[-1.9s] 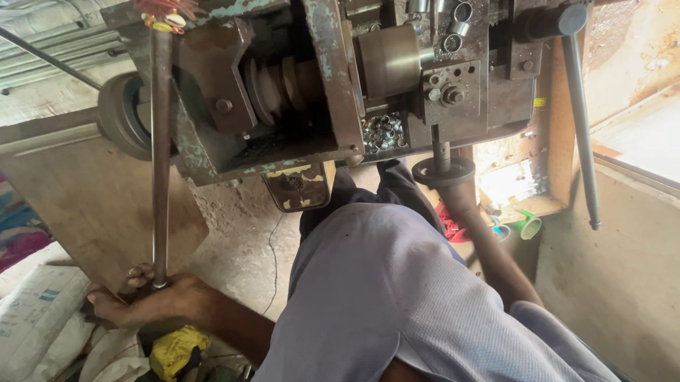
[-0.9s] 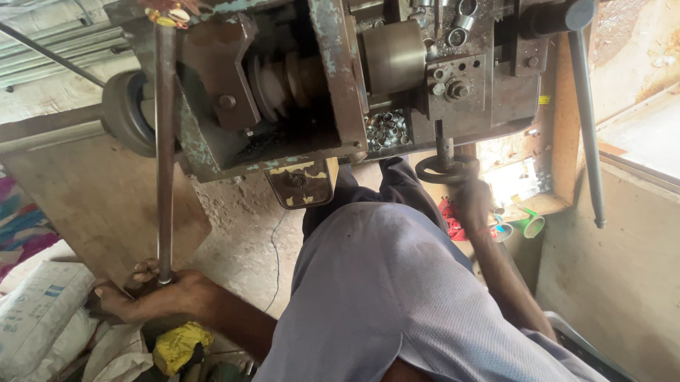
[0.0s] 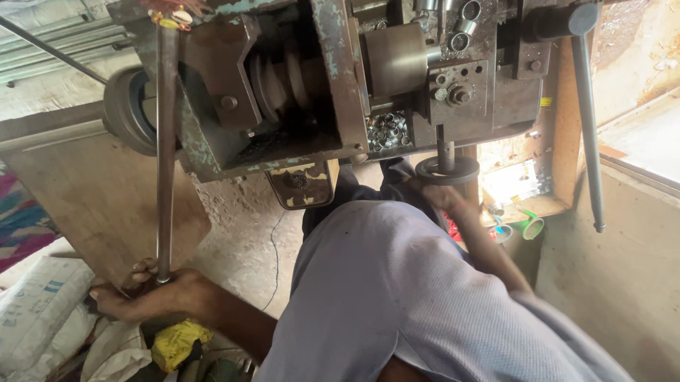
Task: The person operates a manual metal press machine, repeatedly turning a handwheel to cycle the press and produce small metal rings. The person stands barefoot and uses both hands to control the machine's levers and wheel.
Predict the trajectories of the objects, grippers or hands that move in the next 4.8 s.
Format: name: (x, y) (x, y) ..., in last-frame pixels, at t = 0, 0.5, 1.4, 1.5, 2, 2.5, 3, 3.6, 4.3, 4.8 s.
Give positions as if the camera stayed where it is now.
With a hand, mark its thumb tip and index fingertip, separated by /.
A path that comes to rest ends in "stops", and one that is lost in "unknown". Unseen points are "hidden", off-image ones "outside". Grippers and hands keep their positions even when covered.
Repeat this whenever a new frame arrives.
left hand: (94, 295)/(111, 281) (98, 296)/(104, 279) (102, 295)/(104, 273) (101, 296)/(104, 279) (101, 296)/(110, 275) (94, 292)/(105, 274) (92, 295)/(98, 276) (103, 293)/(107, 268) (109, 297)/(114, 272) (96, 294)/(111, 275)
right hand: (422, 180)/(422, 172) (431, 184)/(431, 175) (448, 181)/(450, 170) (418, 179)/(417, 170) (410, 176)/(414, 165) (458, 185)/(449, 183) (493, 159)/(458, 172) (475, 164)/(462, 173) (424, 172)/(424, 166) (459, 182)/(451, 176)

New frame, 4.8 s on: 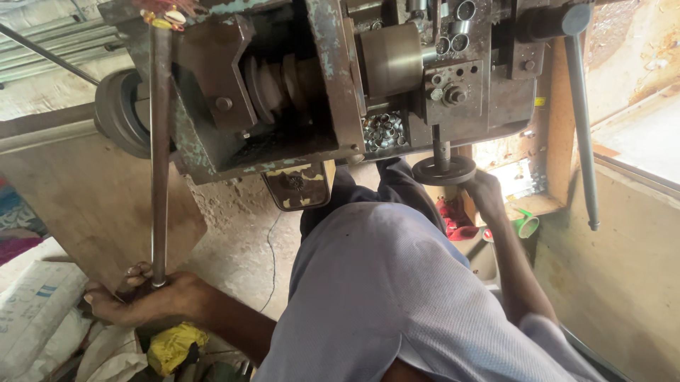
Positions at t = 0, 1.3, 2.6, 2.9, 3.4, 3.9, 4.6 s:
right hand: (454, 182)/(447, 176) (417, 172)/(418, 169) (471, 166)/(449, 172) (496, 155)/(457, 164) (424, 179)/(420, 177) (411, 183)/(415, 175) (424, 177)/(421, 169)

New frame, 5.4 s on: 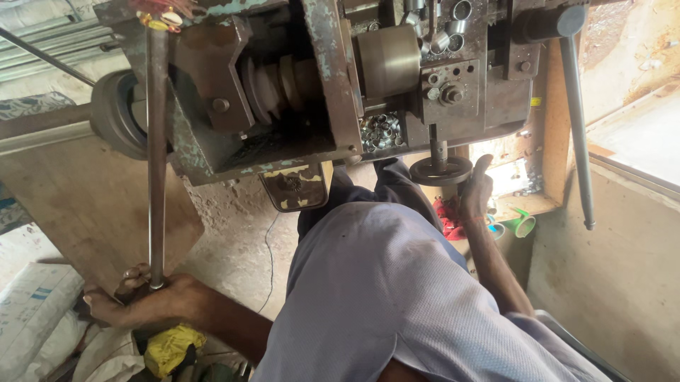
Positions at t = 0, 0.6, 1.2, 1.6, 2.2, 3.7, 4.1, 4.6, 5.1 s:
right hand: (487, 157)/(455, 163) (424, 190)/(419, 184) (429, 195)/(442, 171) (465, 169)/(447, 167) (494, 157)/(457, 164) (429, 175)/(428, 167) (488, 156)/(454, 165) (480, 156)/(457, 162) (458, 182)/(446, 184)

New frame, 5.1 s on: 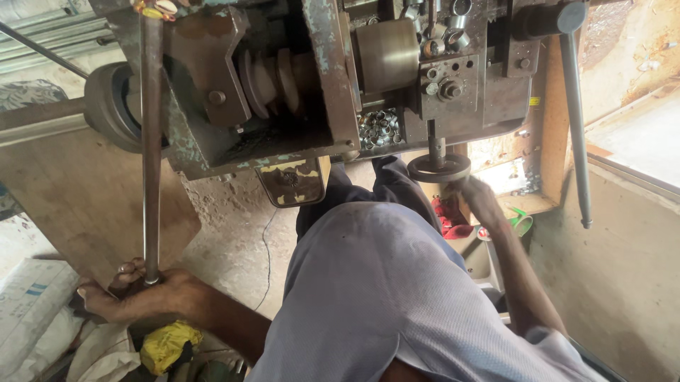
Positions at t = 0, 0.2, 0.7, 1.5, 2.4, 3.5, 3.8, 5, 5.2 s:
left hand: (87, 296)/(89, 275) (90, 302)/(91, 277) (84, 296)/(95, 275) (84, 297)/(94, 279) (88, 297)/(90, 280) (83, 297)/(101, 284) (84, 298)/(96, 284) (77, 292)/(89, 277) (81, 295)/(89, 276)
right hand: (456, 183)/(444, 185) (416, 174)/(415, 171) (449, 184)/(439, 189) (492, 156)/(454, 162) (403, 190)/(409, 190) (488, 157)/(452, 167) (492, 156)/(454, 164) (407, 181)/(410, 177) (447, 180)/(439, 178)

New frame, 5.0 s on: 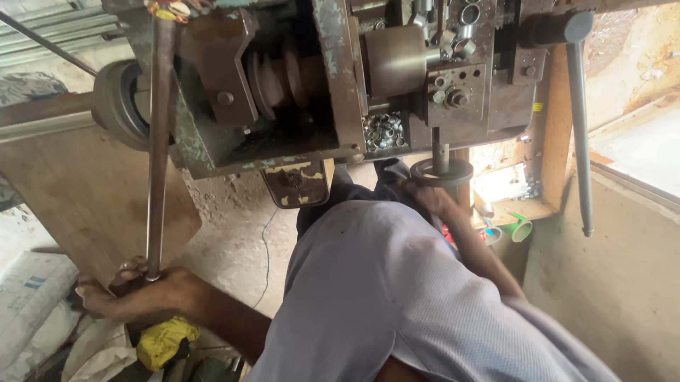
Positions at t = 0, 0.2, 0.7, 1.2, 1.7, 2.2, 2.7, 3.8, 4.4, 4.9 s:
right hand: (410, 183)/(412, 179) (450, 183)/(442, 181) (489, 160)/(453, 162) (479, 160)/(456, 165) (460, 182)/(447, 181) (417, 172)/(418, 168) (422, 189)/(421, 186) (423, 171)/(422, 173) (432, 168)/(426, 165) (410, 182)/(413, 175)

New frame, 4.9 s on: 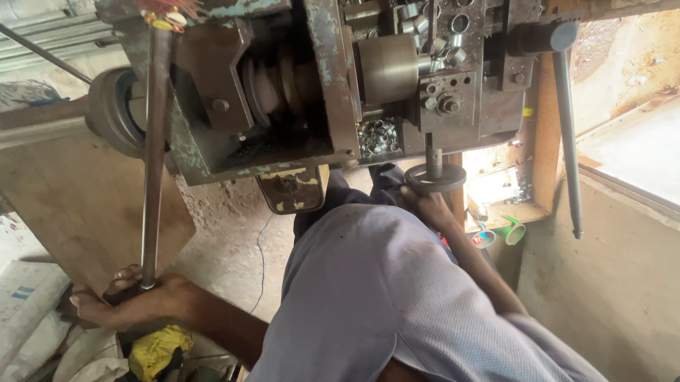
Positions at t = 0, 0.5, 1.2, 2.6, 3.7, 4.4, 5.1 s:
round metal handwheel: (435, 177) (436, 177) (433, 177) (405, 194) (422, 217) (422, 215) (374, 152)
long steel lever with tassel: (154, 158) (154, 157) (152, 155) (208, 104) (350, 50) (358, 44) (135, 60)
left hand: (79, 302)/(87, 278) (80, 297)/(91, 281) (78, 298)/(87, 276) (142, 189)/(152, 187) (272, 72)/(274, 62) (286, 59)/(290, 55) (76, 140)/(103, 149)
right hand: (405, 187)/(407, 180) (487, 164)/(449, 171) (406, 176)/(408, 175) (380, 205)/(373, 182) (401, 204)/(404, 194) (396, 192)/(397, 177) (360, 163)/(347, 143)

